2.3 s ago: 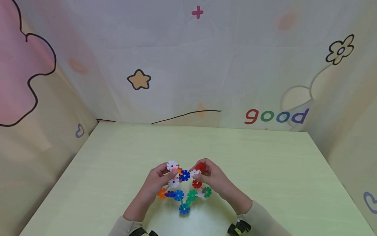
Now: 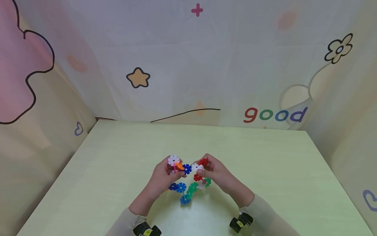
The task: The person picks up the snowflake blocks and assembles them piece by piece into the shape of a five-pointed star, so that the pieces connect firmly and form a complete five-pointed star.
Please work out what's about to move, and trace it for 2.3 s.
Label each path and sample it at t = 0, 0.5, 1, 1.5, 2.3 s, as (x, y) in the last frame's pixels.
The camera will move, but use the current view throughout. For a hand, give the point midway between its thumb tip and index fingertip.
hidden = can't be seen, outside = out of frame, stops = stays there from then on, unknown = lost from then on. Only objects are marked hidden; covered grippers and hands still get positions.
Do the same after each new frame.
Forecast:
right hand: (197, 164) (196, 161) (196, 160) (202, 158) unknown

